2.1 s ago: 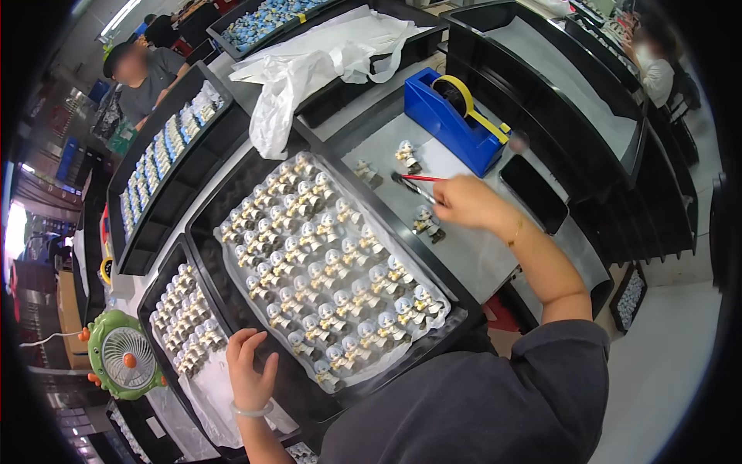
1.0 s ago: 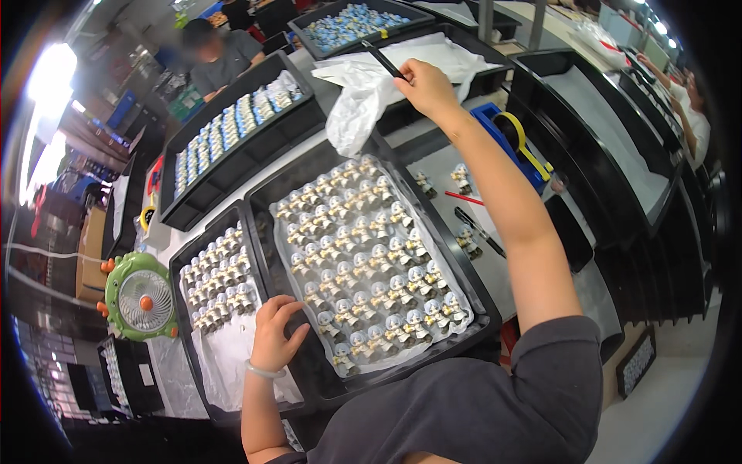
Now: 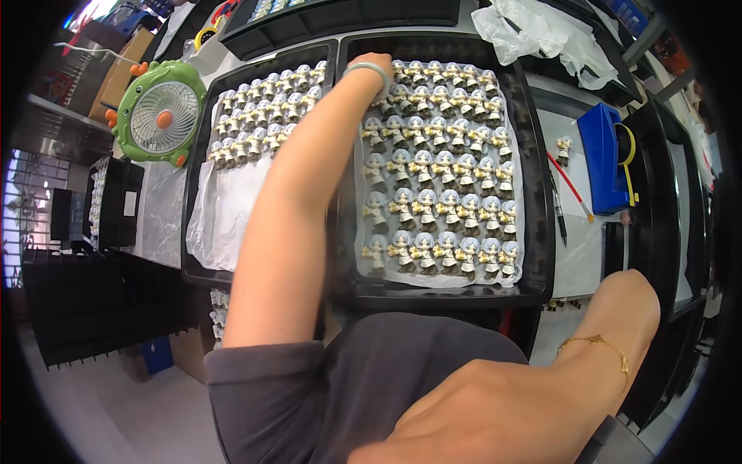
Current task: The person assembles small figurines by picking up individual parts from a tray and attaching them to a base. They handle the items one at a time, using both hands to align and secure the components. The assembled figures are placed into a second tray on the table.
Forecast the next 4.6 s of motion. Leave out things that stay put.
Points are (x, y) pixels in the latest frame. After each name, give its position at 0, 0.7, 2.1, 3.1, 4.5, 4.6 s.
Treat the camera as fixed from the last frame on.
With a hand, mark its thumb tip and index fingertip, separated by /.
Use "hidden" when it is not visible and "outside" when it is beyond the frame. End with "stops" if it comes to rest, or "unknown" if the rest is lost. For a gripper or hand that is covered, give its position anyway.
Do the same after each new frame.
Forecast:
blue-haired figurine in white robe: (362, 80) (350, 95) (266, 103) hidden (297, 134) (297, 134)
blue-haired figurine in white robe: (401, 72) (401, 72) (401, 72) (401, 69) (348, 200) (351, 199)
left hand: (377, 79)/(382, 69) (330, 94)/(355, 63) (265, 119)/(256, 84) (388, 68)/(394, 59) (371, 245)/(363, 161) (374, 237)/(366, 159)
right hand: outside (403, 222)/(425, 217) (408, 228)/(402, 216) (403, 204)/(404, 199) stops

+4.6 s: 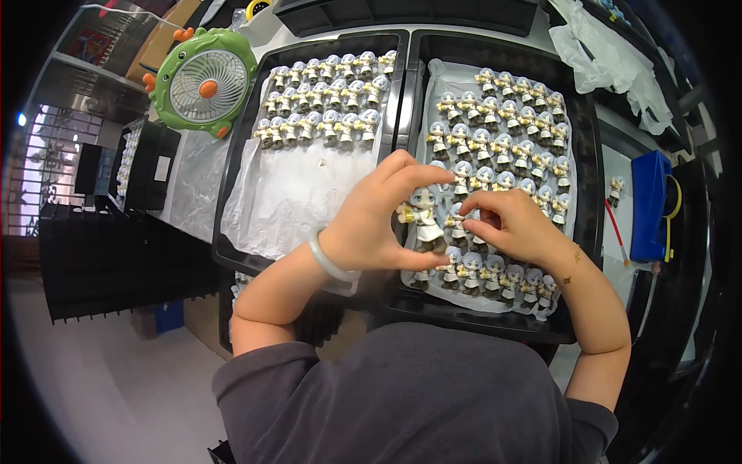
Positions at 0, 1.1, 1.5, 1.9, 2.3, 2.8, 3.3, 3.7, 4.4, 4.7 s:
blue-haired figurine in white robe: (425, 218) (255, 167) (253, 164) hidden hidden hidden (256, 167) stops
blue-haired figurine in white robe: (487, 81) (487, 81) (487, 81) (480, 77) (474, 74) (446, 74) (408, 186) (420, 215) (430, 222) (433, 222)
left hand: (436, 256)/(447, 177) (253, 188)/(263, 154) (254, 173)/(263, 143) (442, 68)/(453, 67) (467, 76)/(466, 66) (417, 66)/(427, 43) (405, 252)/(405, 125) (412, 270)/(424, 155) (436, 250)/(433, 178) (442, 249)/(437, 180)
right hand: (468, 226)/(467, 218) (472, 230)/(471, 219) (460, 233)/(457, 219) (452, 201)/(453, 191) (451, 193)/(451, 182) (456, 196)/(453, 183) (480, 209)/(479, 200) (485, 210)/(484, 201) stops

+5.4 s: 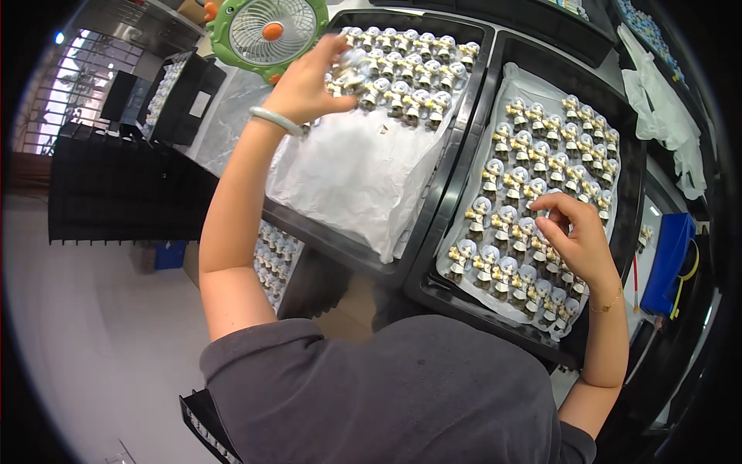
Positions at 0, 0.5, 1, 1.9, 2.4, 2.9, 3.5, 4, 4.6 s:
blue-haired figurine in white robe: (354, 73) (321, 119) stops
blue-haired figurine in white robe: (572, 108) (572, 108) (563, 120) (526, 165) (521, 203) (510, 222) (441, 80) (340, 125) (342, 125)
left hand: (351, 102)/(349, 51) (305, 134)/(327, 99) (546, 95)/(551, 89) (485, 207)/(507, 106) (486, 243)/(532, 161) (495, 254)/(523, 187) (444, 122)/(436, 66) (324, 148)/(342, 106) (550, 104)/(564, 96)
right hand: (539, 222)/(537, 212) (529, 231)/(527, 219) (507, 200)/(507, 190) (526, 215)/(525, 200) (536, 224)/(533, 215) (514, 261)/(506, 227) (539, 223)/(531, 205) (525, 239)/(518, 222) (516, 219)/(514, 208)

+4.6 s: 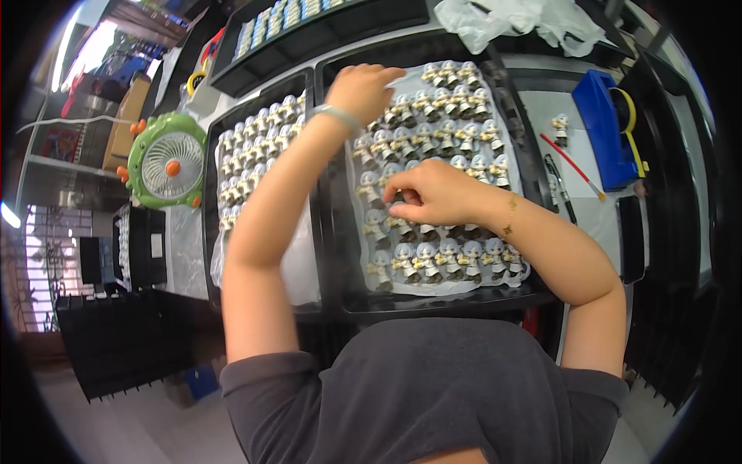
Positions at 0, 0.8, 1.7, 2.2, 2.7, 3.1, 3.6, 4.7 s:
blue-haired figurine in white robe: (432, 74) (354, 163) (343, 233) (366, 235) (369, 231) (369, 237) (361, 240) (367, 248)
left hand: (390, 92)/(398, 75) (346, 191)/(361, 123) (348, 291)/(343, 190) (381, 255)/(381, 200) (392, 267)/(377, 194) (391, 281)/(378, 199) (366, 285)/(356, 206) (373, 291)/(363, 214)
right hand: (398, 212)/(395, 202) (403, 215)/(399, 203) (410, 221)/(403, 207) (412, 220)/(406, 207) (414, 220)/(407, 208) (413, 221)/(407, 207) (482, 123)/(474, 107) (563, 204)/(573, 205)

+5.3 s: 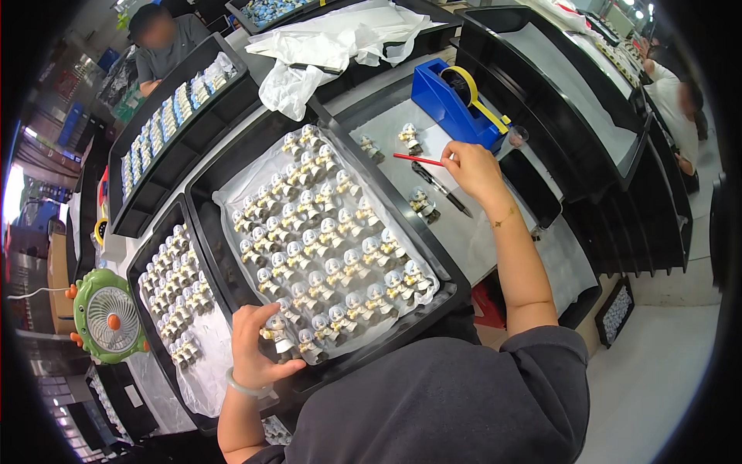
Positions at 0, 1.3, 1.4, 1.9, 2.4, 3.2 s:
blue-haired figurine in white robe: (278, 334) (320, 263) (301, 217) outside hidden hidden
left hand: (310, 362)/(274, 309) (338, 266)/(305, 224) (317, 263)/(248, 220) (311, 363)/(299, 340) (300, 364)/(297, 349) (322, 383)/(312, 373)
right hand: (443, 162)/(447, 163) (333, 272)/(313, 249) (306, 235)/(287, 217) outside (478, 40)/(478, 37) (461, 45)/(460, 44)

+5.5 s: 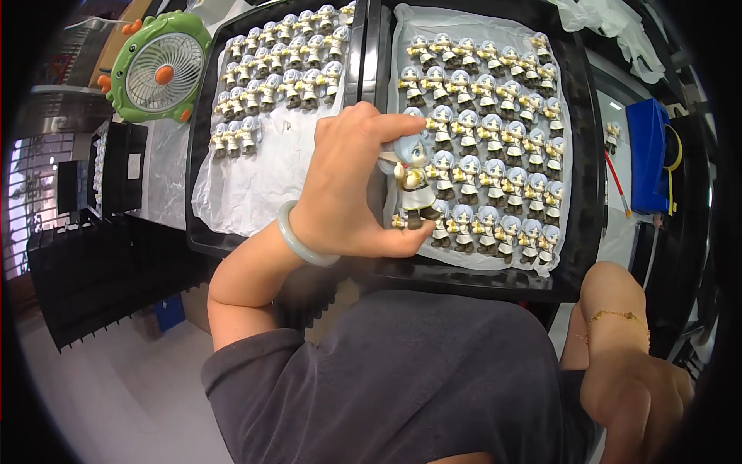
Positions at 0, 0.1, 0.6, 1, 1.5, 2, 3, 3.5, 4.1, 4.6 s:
blue-haired figurine in white robe: (413, 180) (411, 178) (403, 162) (230, 91) (268, 127) (267, 127) (265, 127) (265, 127) (265, 127) hidden
blue-haired figurine in white robe: (540, 46) (540, 46) (540, 46) (540, 46) (540, 46) (540, 46) (407, 148) (413, 162) (415, 163) (289, 128)
left hand: (409, 216)/(415, 122) (411, 218)/(414, 123) (416, 214)/(401, 120) (245, 114)/(227, 74) (263, 152)/(266, 111) (476, 50)/(489, 45) (389, 229)/(409, 80) (402, 191)/(430, 120) (405, 201)/(421, 118) (281, 148)/(287, 104)

